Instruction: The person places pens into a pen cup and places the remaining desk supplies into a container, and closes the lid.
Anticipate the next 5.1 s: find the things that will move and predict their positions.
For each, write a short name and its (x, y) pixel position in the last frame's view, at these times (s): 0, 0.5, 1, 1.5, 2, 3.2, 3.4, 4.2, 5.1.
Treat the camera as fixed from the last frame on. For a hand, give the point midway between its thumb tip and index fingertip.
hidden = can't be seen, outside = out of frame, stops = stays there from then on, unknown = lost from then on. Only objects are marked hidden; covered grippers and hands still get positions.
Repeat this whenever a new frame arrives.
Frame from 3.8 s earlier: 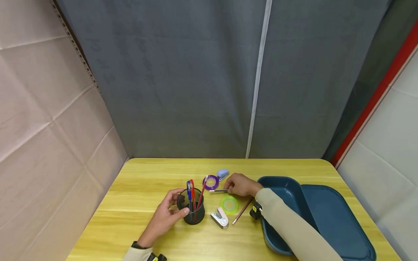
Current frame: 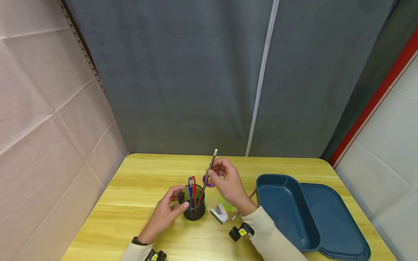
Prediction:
black pencil with eraser: (208, 175) (204, 183) (202, 193) (198, 190) stops
red pencil with eraser: (244, 204) (244, 204) (244, 204) (244, 204) (244, 204) (244, 204) (243, 203) (238, 213) (237, 222)
right hand: (208, 171) (204, 179) (204, 186) (208, 189) (217, 192) (235, 210) (235, 212) (231, 219) (222, 228)

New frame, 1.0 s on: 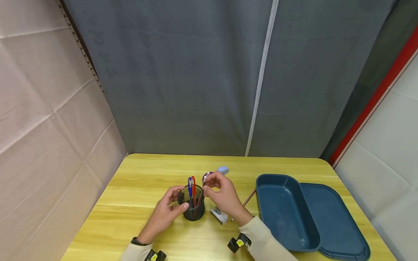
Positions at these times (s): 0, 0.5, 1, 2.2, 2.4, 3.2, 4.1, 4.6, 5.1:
red pencil with eraser: (245, 203) (245, 203) (245, 203) (245, 203) (243, 204) (238, 214) (237, 223) stops
right hand: (203, 186) (207, 190) (217, 192) (234, 210) (235, 212) (231, 220) (222, 228) (219, 228) (218, 224)

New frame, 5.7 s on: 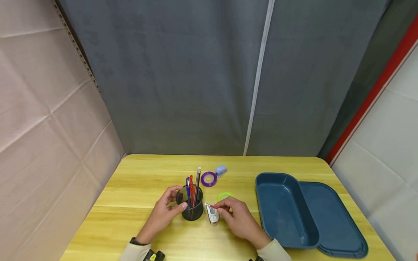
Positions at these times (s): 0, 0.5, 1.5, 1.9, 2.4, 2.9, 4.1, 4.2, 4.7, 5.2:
red pencil with eraser: (227, 211) (221, 199) (214, 183) (210, 175) (204, 175) (201, 182) (200, 193) (200, 193) stops
right hand: (216, 211) (215, 198) (215, 176) (211, 167) (205, 167) (201, 173) (203, 186) (204, 185) (208, 183) (214, 184)

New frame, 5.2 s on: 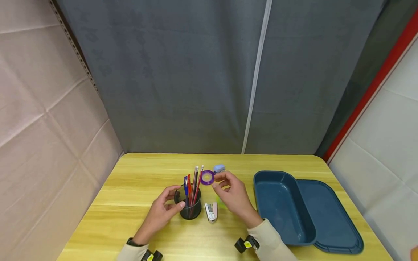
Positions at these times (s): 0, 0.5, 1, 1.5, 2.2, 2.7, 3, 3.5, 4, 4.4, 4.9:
white and pink stapler: (212, 212) (212, 212) (212, 212) (212, 212) (212, 212) (212, 212) (212, 212) (215, 213) (220, 214) (222, 218) (223, 220)
left hand: (181, 196) (180, 194) (179, 194) (191, 202) (209, 216) (216, 218) (218, 218) (220, 217) (223, 218) (222, 220) (222, 223)
right hand: (213, 183) (226, 185) (244, 188) (265, 191) (289, 192) (299, 193) (302, 194) (300, 196) stops

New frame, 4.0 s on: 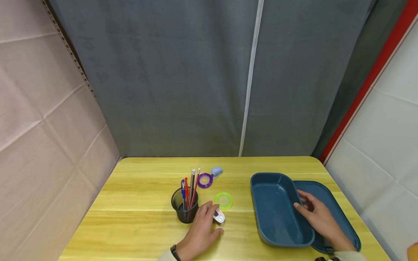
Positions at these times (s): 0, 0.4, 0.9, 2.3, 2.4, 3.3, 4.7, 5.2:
white and pink stapler: (217, 216) (219, 220) (220, 223) (226, 217) (227, 216) (243, 212) (282, 214) (284, 217)
left hand: (220, 221) (220, 222) (220, 225) (223, 221) (224, 220) (241, 214) (281, 218) (287, 219)

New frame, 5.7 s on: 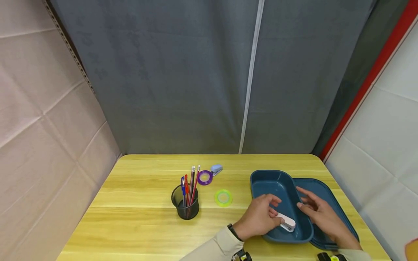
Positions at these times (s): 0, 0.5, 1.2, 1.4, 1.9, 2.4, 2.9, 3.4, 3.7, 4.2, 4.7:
left hand: (284, 213) (284, 213) (277, 205) (273, 203) (256, 194) (239, 189) (231, 189) (228, 193) (229, 196) stops

